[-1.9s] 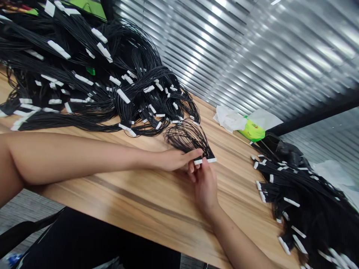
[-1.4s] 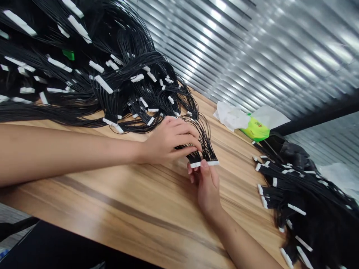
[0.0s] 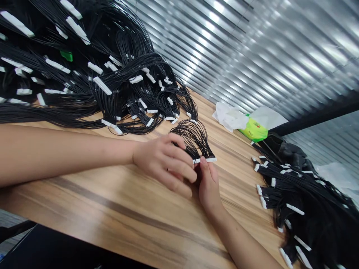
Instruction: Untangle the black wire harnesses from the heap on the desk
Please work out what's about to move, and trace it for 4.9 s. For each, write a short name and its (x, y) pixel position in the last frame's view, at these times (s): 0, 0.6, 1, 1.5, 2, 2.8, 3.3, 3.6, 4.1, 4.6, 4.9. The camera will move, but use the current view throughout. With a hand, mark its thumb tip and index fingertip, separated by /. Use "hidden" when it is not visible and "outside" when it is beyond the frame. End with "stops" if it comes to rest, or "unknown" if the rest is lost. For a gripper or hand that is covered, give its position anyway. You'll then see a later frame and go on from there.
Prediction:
black wire harness with white connectors: (194, 140) (195, 143) (195, 144) (197, 146) (197, 144) (198, 144) (196, 143) (192, 141) (191, 149) (189, 144) (188, 149)
left hand: (180, 188)/(184, 201) (191, 151)/(193, 147) (189, 141)/(191, 146) (193, 150)/(194, 149) (192, 148)/(193, 147) (193, 154)/(196, 152) (190, 149)/(190, 141) (187, 116)/(187, 113) (186, 139)/(196, 141) (170, 131)/(184, 150) (188, 143)/(204, 143)
right hand: (201, 156)/(195, 167) (202, 160)/(193, 169) (201, 161)/(192, 170) (201, 161)/(191, 168) (201, 161)/(192, 168) (196, 160)/(189, 169) (201, 158)/(192, 168) (202, 159)/(193, 167) (195, 161)/(185, 171) (195, 161)/(184, 171) (191, 164)/(181, 175)

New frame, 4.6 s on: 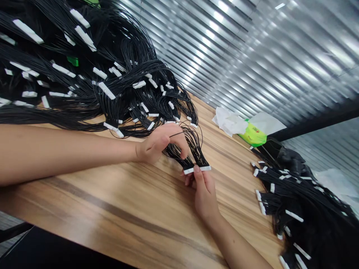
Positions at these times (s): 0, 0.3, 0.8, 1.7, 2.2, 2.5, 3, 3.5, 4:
black wire harness with white connectors: (190, 148) (189, 154) (187, 159) (184, 148) (196, 147) (196, 151) stops
left hand: (172, 136)/(185, 154) (189, 147)/(204, 148) (192, 157)/(194, 154) (190, 127)/(191, 129) (180, 144)/(203, 133) (191, 156)/(203, 137) (195, 151)/(193, 153) (192, 164)/(202, 156) (192, 163)/(192, 160)
right hand: (195, 166)/(184, 175) (191, 169)/(181, 179) (190, 170)/(182, 183) (197, 168)/(186, 180) (204, 163)/(197, 174) (203, 167)/(192, 175) (198, 170)/(187, 180) (201, 170)/(190, 179) (202, 168)/(191, 178)

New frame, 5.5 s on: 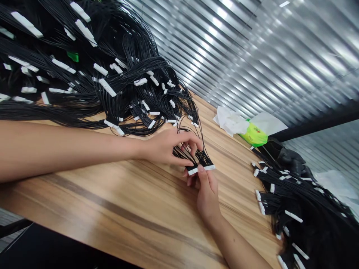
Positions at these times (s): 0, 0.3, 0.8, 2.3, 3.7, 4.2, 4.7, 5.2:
black wire harness with white connectors: (194, 152) (197, 152) (197, 151) (200, 151) (193, 148) (180, 147) (193, 146) (195, 147)
left hand: (191, 164)/(199, 149) (193, 159)/(194, 157) (195, 160)/(187, 151) (197, 164)/(193, 160) (192, 132)/(185, 133) (186, 117)/(186, 111) (192, 125)/(184, 127) (194, 156)/(192, 154)
right hand: (200, 164)/(190, 174) (201, 176)/(189, 186) (201, 179)/(189, 189) (202, 170)/(191, 180) (203, 165)/(191, 173) (190, 167)/(183, 181) (202, 162)/(193, 171) (199, 164)/(189, 171)

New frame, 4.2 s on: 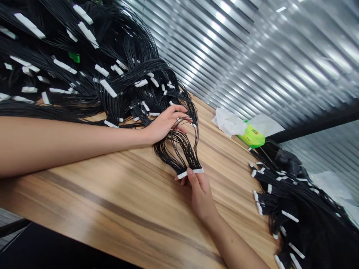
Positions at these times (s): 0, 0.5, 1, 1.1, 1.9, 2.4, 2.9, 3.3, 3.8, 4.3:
black wire harness with white connectors: (179, 148) (192, 146) (195, 148) (193, 148) (201, 148) (203, 147) (200, 148) (198, 148) stops
left hand: (185, 118)/(186, 112) (191, 126)/(183, 127) (193, 157)/(191, 155) (194, 159)/(190, 157) (193, 165)/(193, 163) (196, 165)/(197, 162) (195, 163)/(193, 161) (191, 165)/(191, 164) (189, 168)/(188, 167) (190, 163)/(174, 153)
right hand: (189, 167)/(183, 181) (201, 162)/(192, 171) (198, 164)/(188, 171) (196, 167)/(186, 179) (202, 169)/(191, 177) (206, 169)/(192, 168) (202, 166)/(193, 173) (199, 165)/(191, 174) (196, 167)/(188, 178) (205, 163)/(196, 170)

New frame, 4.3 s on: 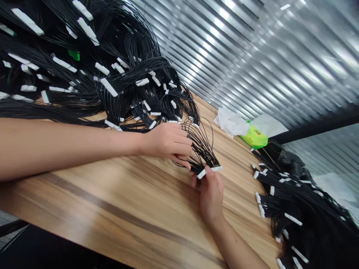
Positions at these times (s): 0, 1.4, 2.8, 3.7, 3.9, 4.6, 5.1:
black wire harness with white connectors: (199, 149) (181, 152) (194, 149) (191, 151) (186, 153) stops
left hand: (192, 165)/(175, 153) (190, 112)/(187, 121) (193, 155)/(198, 155) (196, 149)/(187, 150) (194, 142)/(188, 143) (191, 140)/(188, 139) (191, 143)/(190, 136)
right hand: (207, 165)/(198, 172) (200, 165)/(188, 174) (202, 163)/(186, 174) (197, 167)/(181, 179) (190, 167)/(177, 182) stops

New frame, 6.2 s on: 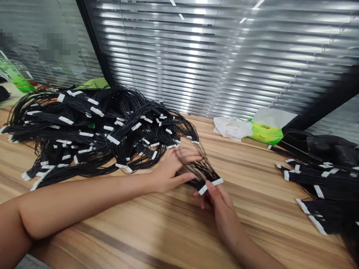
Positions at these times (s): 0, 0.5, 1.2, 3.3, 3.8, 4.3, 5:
black wire harness with white connectors: (197, 167) (202, 161) (198, 162) hidden (198, 161) (198, 161) (195, 160)
left hand: (196, 177)/(205, 161) (197, 176)/(198, 175) (197, 174)/(194, 173) unknown
right hand: (206, 179)/(196, 192) (209, 181)/(204, 197) (205, 181)/(202, 197) (206, 173)/(199, 194) (210, 176)/(198, 188) (207, 177)/(196, 191) (203, 178)/(200, 196)

